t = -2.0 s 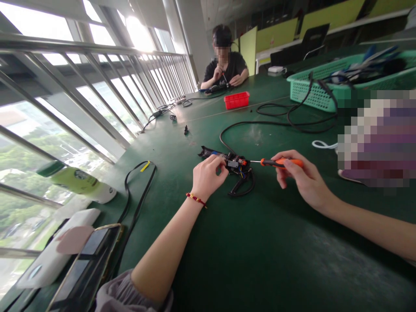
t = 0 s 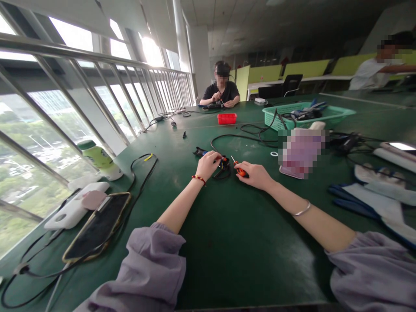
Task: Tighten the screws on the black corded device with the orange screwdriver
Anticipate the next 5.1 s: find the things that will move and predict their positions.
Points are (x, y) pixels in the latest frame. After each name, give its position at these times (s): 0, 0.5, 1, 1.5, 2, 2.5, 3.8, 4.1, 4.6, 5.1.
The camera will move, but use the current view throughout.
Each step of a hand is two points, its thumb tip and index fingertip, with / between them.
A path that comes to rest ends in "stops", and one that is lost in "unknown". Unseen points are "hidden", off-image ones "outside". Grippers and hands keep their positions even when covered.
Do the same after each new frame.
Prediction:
left hand: (219, 160)/(222, 160) (218, 161)/(221, 162) (217, 159)/(220, 158) (211, 162)/(211, 151) (214, 164)/(211, 159) (214, 165)/(210, 159) (212, 166)/(211, 159) stops
right hand: (239, 176)/(235, 169) (238, 176)/(235, 170) (238, 171)/(234, 165) (237, 173)/(232, 166) (241, 172)/(239, 166) (243, 170)/(240, 165) (247, 170)/(244, 160) (245, 173)/(243, 162) (243, 173)/(243, 158) (243, 173)/(243, 159)

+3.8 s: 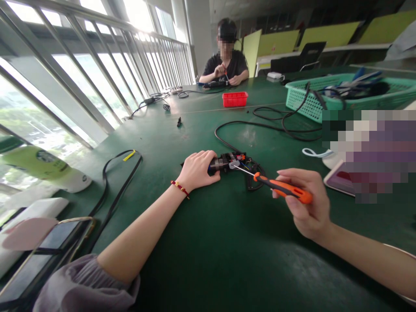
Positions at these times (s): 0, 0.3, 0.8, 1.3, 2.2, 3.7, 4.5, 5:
right hand: (284, 196)/(280, 176) (280, 199)/(277, 181) (277, 199)/(282, 175) (275, 199)/(282, 177) (273, 198)/(277, 181) (273, 195)/(274, 179) (276, 190)/(281, 174) (269, 197)/(269, 187)

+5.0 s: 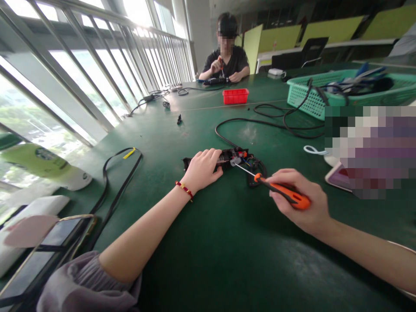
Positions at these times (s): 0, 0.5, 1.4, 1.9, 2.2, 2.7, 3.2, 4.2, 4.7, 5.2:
orange and black screwdriver: (273, 185) (266, 193) (272, 185) (275, 191) (281, 184) (280, 179) (270, 143) (260, 138) (259, 137) (257, 136)
right hand: (271, 194)/(270, 184) (260, 205)/(256, 194) (267, 192)/(266, 175) (270, 195)/(266, 191) (276, 185)/(272, 182) (280, 180)/(272, 176) (270, 130)/(264, 137) (255, 134)/(263, 138) unknown

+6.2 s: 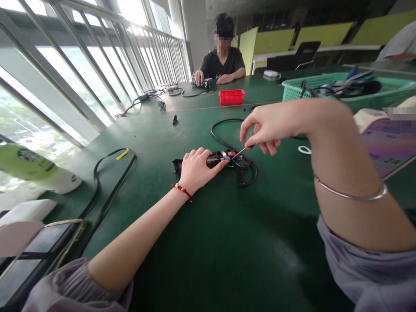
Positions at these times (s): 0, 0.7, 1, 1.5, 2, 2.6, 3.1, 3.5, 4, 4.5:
right hand: (245, 146)/(243, 148) (236, 139)/(244, 147) (235, 140)/(245, 146) (229, 149)/(240, 150) (236, 117)/(247, 134) (242, 142)/(244, 133) (246, 143)/(239, 135) (245, 142)/(241, 135) (245, 142)/(243, 136) (239, 137)/(245, 137)

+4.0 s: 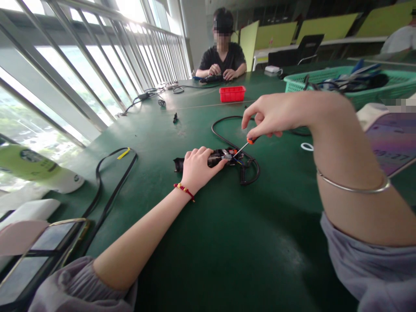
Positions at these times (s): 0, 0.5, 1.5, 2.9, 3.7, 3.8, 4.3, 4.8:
orange and black screwdriver: (256, 136) (254, 139) (262, 173) (269, 167) stops
left hand: (227, 160)/(215, 156) (226, 164)/(215, 158) (217, 163)/(210, 154) stops
right hand: (246, 140)/(244, 133) (240, 135)/(246, 135) (262, 176)/(261, 168) (280, 168)/(279, 156) (280, 168)/(281, 155) (278, 170)/(280, 153) (280, 166)/(276, 154) (280, 164)/(272, 164)

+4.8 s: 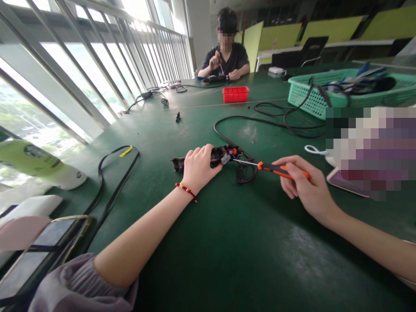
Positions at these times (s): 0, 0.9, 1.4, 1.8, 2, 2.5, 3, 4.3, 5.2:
orange and black screwdriver: (273, 169) (269, 179) (266, 177) (268, 177) (267, 178) (265, 180) (265, 179) (268, 173) (269, 172)
right hand: (285, 166)/(276, 166) (274, 186)/(266, 181) (270, 187)/(263, 180) (274, 187)/(266, 180) (272, 187)/(264, 182) (270, 187)/(262, 182) (269, 188)/(261, 182) (276, 180)/(279, 161) (285, 172)/(281, 158)

